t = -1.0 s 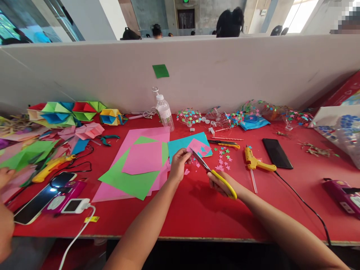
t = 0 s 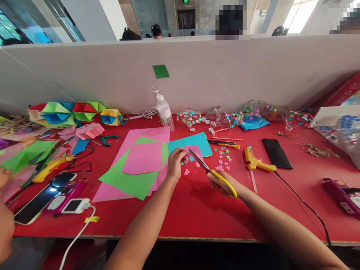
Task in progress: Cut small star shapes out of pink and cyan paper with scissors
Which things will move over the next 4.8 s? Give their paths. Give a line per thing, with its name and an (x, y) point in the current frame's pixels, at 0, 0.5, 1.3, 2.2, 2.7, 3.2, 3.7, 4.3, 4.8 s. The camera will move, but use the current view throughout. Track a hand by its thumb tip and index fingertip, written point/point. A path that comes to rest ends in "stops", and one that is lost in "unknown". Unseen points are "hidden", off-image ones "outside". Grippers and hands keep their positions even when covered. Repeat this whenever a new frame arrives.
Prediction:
pink paper with star cutouts: (193, 153) (190, 150) (187, 149) (187, 149) (187, 147) (187, 146) (188, 146) (188, 146) (191, 150)

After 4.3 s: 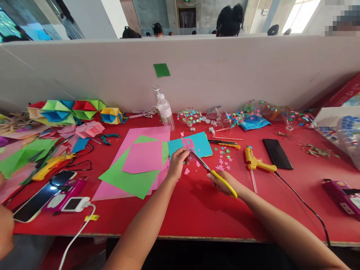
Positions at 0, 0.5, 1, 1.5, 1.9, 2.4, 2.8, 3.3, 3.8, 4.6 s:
yellow-handled scissors: (213, 173) (213, 173) (212, 173) (212, 174) (212, 173) (213, 171) (226, 160) (226, 159) (237, 152) (231, 153)
pink paper with star cutouts: (188, 146) (191, 150) (194, 153) (195, 154) (195, 154) (196, 155) (209, 154) (212, 157) (196, 147) (208, 157)
left hand: (189, 151)/(189, 156) (190, 151)/(189, 154) (191, 152)/(189, 156) (190, 152)/(189, 155) (190, 152)/(190, 156) (190, 152)/(188, 155) (206, 162)/(202, 166) (212, 168)/(208, 173) (200, 158)/(201, 159) (206, 163)/(204, 169)
right hand: (204, 175)/(215, 186) (206, 173)/(213, 188) (205, 174)/(211, 189) (204, 174)/(213, 187) (203, 174)/(213, 187) (204, 172)/(212, 183) (212, 166)/(217, 172) (213, 165)/(216, 169) (223, 157)/(230, 167) (221, 156)/(227, 166)

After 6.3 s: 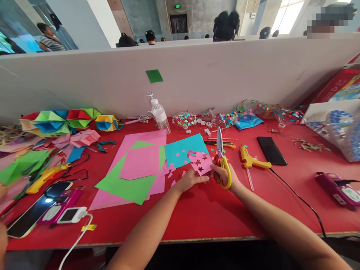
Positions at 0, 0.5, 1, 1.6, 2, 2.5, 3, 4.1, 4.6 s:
yellow-handled scissors: (222, 158) (220, 159) (216, 162) (209, 171) stops
pink paper with star cutouts: (201, 163) (203, 159) (199, 158) (174, 149) (172, 149) (178, 150) stops
left hand: (211, 177)/(211, 174) (206, 167)/(204, 170) (204, 164)/(202, 170) (182, 152)/(181, 155) (180, 151)/(178, 155) (185, 152)/(184, 156) (186, 153)/(185, 157) (184, 153)/(185, 161) (184, 154)/(185, 161)
right hand: (210, 165)/(213, 173) (209, 166)/(214, 176) (206, 168)/(215, 174) (202, 176)/(215, 180) (203, 178)/(215, 181) (202, 178)/(215, 181) (202, 176)/(214, 183) stops

